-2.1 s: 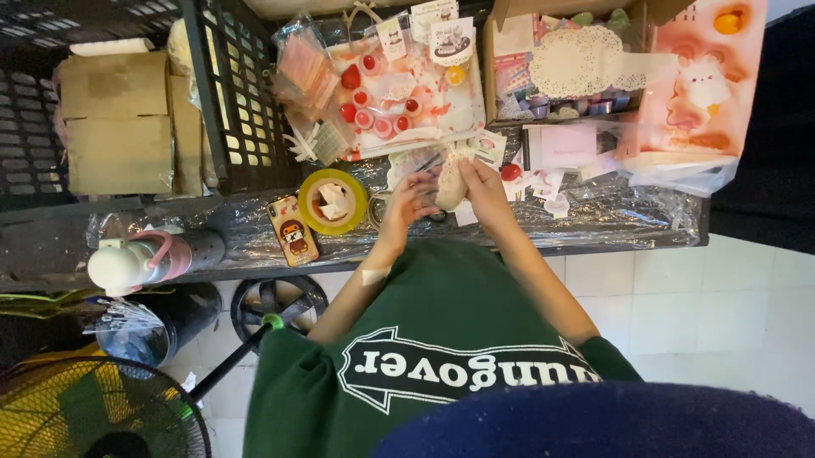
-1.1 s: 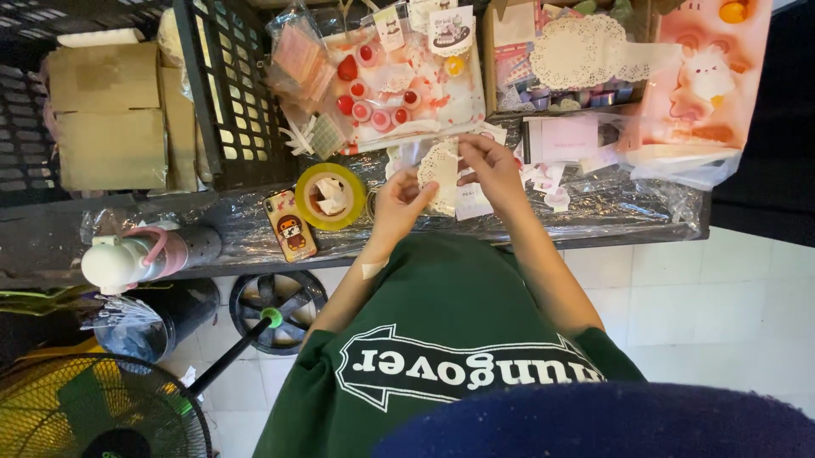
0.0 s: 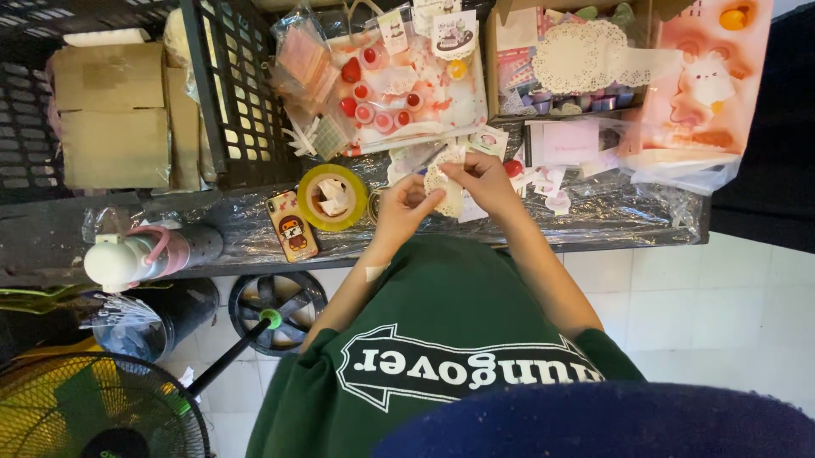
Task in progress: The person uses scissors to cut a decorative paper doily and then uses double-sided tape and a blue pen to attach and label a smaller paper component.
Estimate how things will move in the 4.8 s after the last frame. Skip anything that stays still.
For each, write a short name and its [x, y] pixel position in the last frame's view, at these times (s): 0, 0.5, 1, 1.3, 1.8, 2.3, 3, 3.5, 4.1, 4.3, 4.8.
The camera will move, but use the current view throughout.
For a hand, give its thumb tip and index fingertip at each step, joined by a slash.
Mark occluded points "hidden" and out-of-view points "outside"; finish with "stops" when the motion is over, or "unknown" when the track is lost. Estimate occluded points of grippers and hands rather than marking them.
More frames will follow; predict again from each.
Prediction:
left hand: [440, 194]/[435, 190] [437, 197]/[436, 194] [440, 202]/[434, 205] [434, 203]/[433, 205] [426, 194]/[428, 194] [412, 190]/[418, 187] [411, 193]/[417, 188] [417, 189]/[420, 184] [415, 192]/[416, 188] [417, 196]/[421, 191] [426, 197]/[427, 185]
right hand: [446, 169]/[445, 171] [449, 159]/[435, 149] [435, 184]/[436, 146] [450, 173]/[442, 163] [462, 158]/[452, 150] [461, 161]/[462, 150] [455, 160]/[461, 139] [465, 155]/[453, 158] [464, 156]/[461, 154] [455, 162]/[456, 159] [442, 161]/[445, 153]

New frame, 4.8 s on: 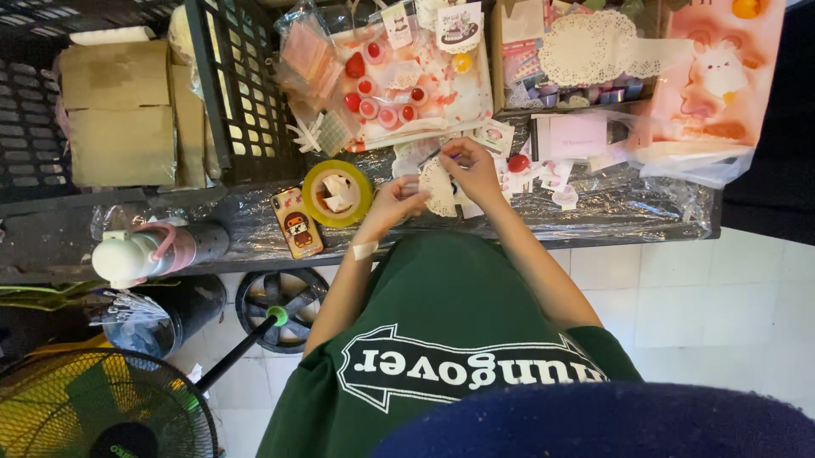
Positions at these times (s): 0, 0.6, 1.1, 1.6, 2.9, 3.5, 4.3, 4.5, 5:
folded lace paper doily: [437, 187] [436, 188] [436, 191] [439, 193] [436, 192] [434, 196] [436, 206] [437, 206] [421, 205]
small clear plastic bag: [434, 188] [433, 191] [433, 195] [433, 198] [431, 198] [427, 200] [427, 214] [428, 214] [421, 206]
left hand: [427, 195]/[427, 183] [420, 179]/[424, 161] [418, 177]/[428, 168] [420, 180]/[419, 163] [421, 179]/[420, 162] [431, 190]/[424, 163] [422, 174]/[423, 168] [426, 178]/[424, 165] [415, 180]/[410, 158]
right hand: [442, 159]/[444, 151] [446, 167]/[448, 161] [447, 166]/[446, 166] [442, 177]/[443, 164] [447, 168]/[448, 160] [442, 183]/[439, 164] [438, 171]/[434, 165] [440, 170]/[437, 164] [434, 172]/[428, 165]

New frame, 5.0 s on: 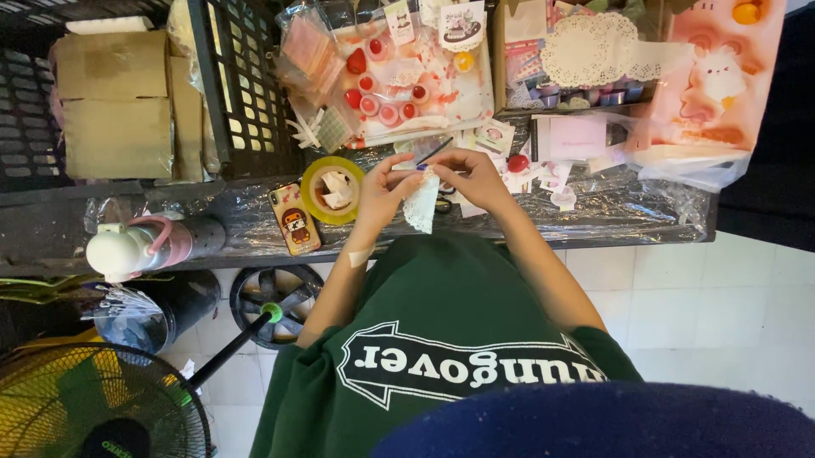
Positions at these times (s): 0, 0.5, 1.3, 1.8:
black-handled scissors: [443, 198] [443, 198] [446, 199] [491, 182]
left hand: [416, 179]/[412, 156] [415, 182]/[420, 173] [419, 191]/[415, 185] [415, 182]/[412, 175]
right hand: [436, 170]/[429, 164] [447, 163]/[438, 170] [447, 200]/[439, 178] [492, 209]/[489, 175]

